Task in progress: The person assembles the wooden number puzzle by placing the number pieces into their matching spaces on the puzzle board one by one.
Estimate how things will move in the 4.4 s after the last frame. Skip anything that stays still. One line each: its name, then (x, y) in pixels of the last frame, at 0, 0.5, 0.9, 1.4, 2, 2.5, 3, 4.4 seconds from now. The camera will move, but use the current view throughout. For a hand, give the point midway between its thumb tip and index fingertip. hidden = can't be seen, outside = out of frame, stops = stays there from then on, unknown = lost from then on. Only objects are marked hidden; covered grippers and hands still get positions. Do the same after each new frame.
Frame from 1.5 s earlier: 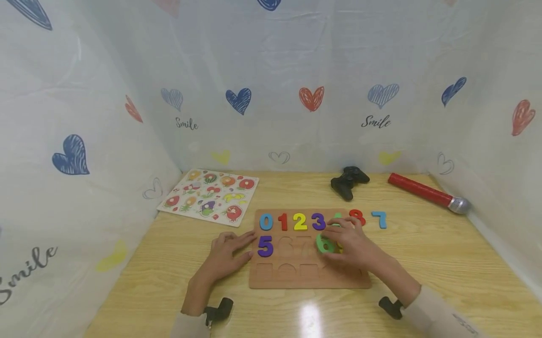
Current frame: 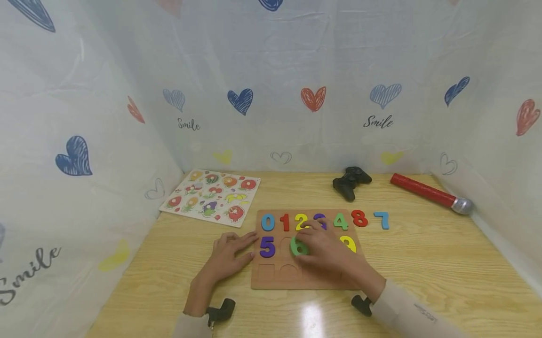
green wooden number 6: (299, 246) (291, 245) stops
right hand: (292, 252) (285, 251) (282, 252) (282, 252) (284, 250) (313, 242) (338, 236) (378, 223)

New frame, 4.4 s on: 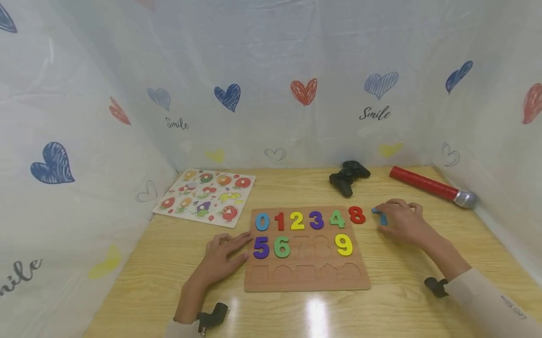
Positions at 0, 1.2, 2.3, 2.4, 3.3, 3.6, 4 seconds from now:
blue wooden number 7: (381, 216) (383, 217) (368, 225) (366, 225) (355, 229) (350, 231) (344, 233)
right hand: (376, 220) (380, 222) (367, 230) (365, 231) (352, 236) (349, 237) (342, 240)

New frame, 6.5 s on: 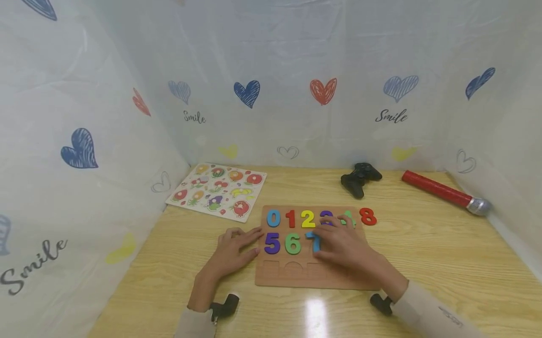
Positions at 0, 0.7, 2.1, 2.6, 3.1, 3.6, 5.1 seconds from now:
red wooden number 8: (368, 216) (368, 216) (369, 216) (369, 215) (372, 216) (369, 221) (347, 237)
right hand: (310, 246) (317, 245) (363, 221) (367, 219) (368, 221) (367, 226) (345, 242)

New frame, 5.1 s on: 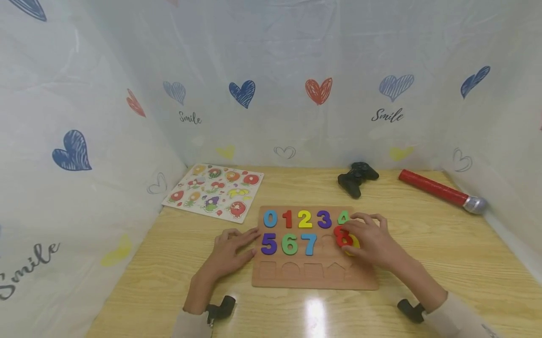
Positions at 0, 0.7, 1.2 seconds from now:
red wooden number 8: (343, 237) (335, 243) (330, 244)
right hand: (341, 242) (332, 248) (328, 250)

